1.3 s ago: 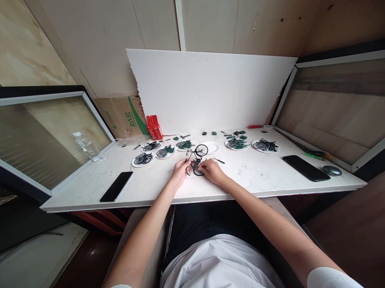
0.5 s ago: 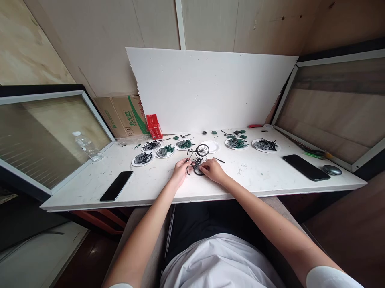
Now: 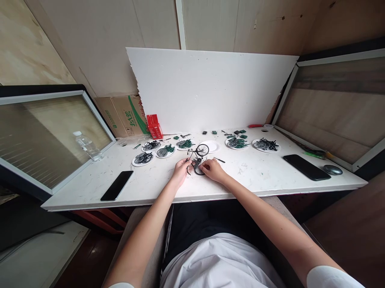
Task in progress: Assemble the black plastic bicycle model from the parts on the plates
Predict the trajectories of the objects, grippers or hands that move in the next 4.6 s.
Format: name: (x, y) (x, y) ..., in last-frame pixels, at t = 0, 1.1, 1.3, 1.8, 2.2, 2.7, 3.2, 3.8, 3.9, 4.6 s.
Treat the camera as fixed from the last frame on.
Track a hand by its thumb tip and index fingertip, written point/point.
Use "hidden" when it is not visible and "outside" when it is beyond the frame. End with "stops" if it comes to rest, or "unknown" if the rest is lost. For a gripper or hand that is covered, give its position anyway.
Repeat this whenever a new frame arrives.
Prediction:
black spoked model wheel: (199, 169) (199, 170) (199, 170) (201, 169) (202, 165) (203, 165) (203, 164) stops
right hand: (200, 166)/(201, 170) (197, 169)/(200, 166) (196, 172)/(200, 166) (198, 171)/(203, 165) (198, 168)/(200, 163) (199, 167)/(199, 166) (200, 167)/(201, 166) (199, 163)/(199, 161) stops

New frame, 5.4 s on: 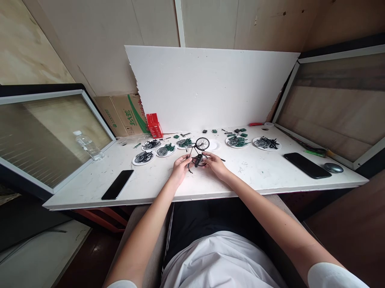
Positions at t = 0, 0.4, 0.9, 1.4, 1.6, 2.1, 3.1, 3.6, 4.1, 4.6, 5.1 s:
black spoked model wheel: (203, 161) (203, 160) (205, 157) (208, 154) (208, 154) (208, 154) (208, 155) (204, 158) (204, 160) (202, 159) (200, 160)

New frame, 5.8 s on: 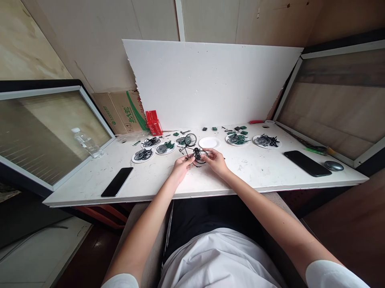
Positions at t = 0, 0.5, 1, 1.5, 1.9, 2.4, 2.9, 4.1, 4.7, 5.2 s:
black model bicycle frame: (192, 150) (192, 151) (193, 152) (193, 151) (193, 151) (192, 151) (192, 151) (181, 148) stops
black spoked model wheel: (199, 158) (199, 158) (199, 159) (199, 159) (200, 159) (200, 160) (199, 159) (190, 154) stops
left hand: (195, 158)/(194, 156) (197, 160)/(195, 155) (197, 159)/(195, 155) (198, 159)/(195, 156) (198, 160)/(195, 155) (199, 160)/(196, 155) (197, 157)/(197, 156) (188, 153)/(186, 152) stops
right hand: (201, 156)/(202, 150) (200, 155)/(201, 151) (200, 156)/(201, 153) (201, 157)/(201, 155) (200, 156)/(201, 154) (199, 158)/(200, 159) (199, 158)/(200, 157) (209, 162)/(211, 162) (211, 160)/(214, 164) (205, 157)/(206, 161)

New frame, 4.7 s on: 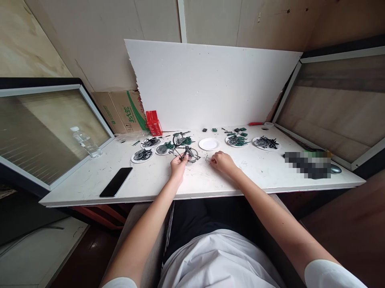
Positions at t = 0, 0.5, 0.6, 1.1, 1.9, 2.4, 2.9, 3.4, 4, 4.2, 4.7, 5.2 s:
black model bicycle frame: (183, 149) (183, 149) (183, 149) (188, 150) (190, 150) stops
black spoked model wheel: (192, 155) (193, 155) (194, 155) (197, 155) (198, 155) stops
thin wire bicycle strut: (212, 160) (205, 159) (201, 162) (197, 164) (198, 161) stops
left hand: (190, 154)/(187, 153) (190, 155)/(188, 153) (191, 155)/(188, 154) (194, 157)/(191, 154) (196, 157)/(193, 154) (196, 157)/(193, 154) (196, 157)/(193, 155) (198, 158)/(196, 156) (201, 162)/(196, 155) stops
right hand: (211, 161)/(214, 165) (206, 158)/(206, 162) (204, 161)/(203, 164) (199, 167)/(198, 168) (200, 164)/(200, 165) (200, 162)/(201, 164) (199, 161)/(201, 163) (200, 160)/(201, 160) (202, 159)/(203, 159) stops

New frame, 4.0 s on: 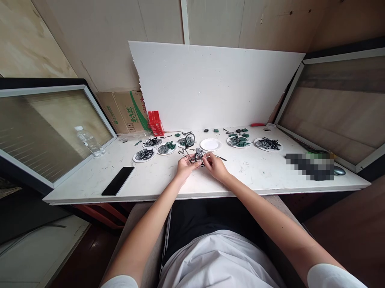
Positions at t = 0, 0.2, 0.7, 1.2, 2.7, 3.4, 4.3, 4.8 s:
left hand: (202, 162)/(197, 155) (202, 161)/(197, 155) (202, 162)/(196, 153) (202, 162)/(197, 153) (201, 160)/(196, 153) (200, 160)/(195, 153) (196, 157)/(191, 152) (196, 157)/(190, 152)
right hand: (203, 159)/(204, 159) (204, 160)/(204, 157) (203, 161)/(204, 156) (203, 161)/(205, 158) (202, 161)/(203, 151) (201, 161)/(203, 151) unknown

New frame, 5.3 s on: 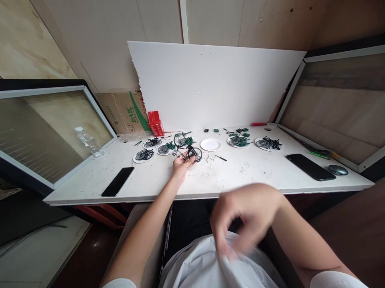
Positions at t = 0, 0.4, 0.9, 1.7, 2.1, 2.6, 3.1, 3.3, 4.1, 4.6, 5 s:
thin wire bicycle strut: (211, 158) hidden hidden hidden hidden (208, 157) (207, 159) (206, 157) (201, 159) stops
right hand: (243, 282)/(228, 267) (210, 159)/(206, 154) (210, 161)/(206, 159) (215, 161)/(209, 157) (213, 160)/(209, 160) (214, 161)/(209, 158) (210, 158)/(207, 160) (208, 157)/(207, 159) (202, 159)/(202, 160) stops

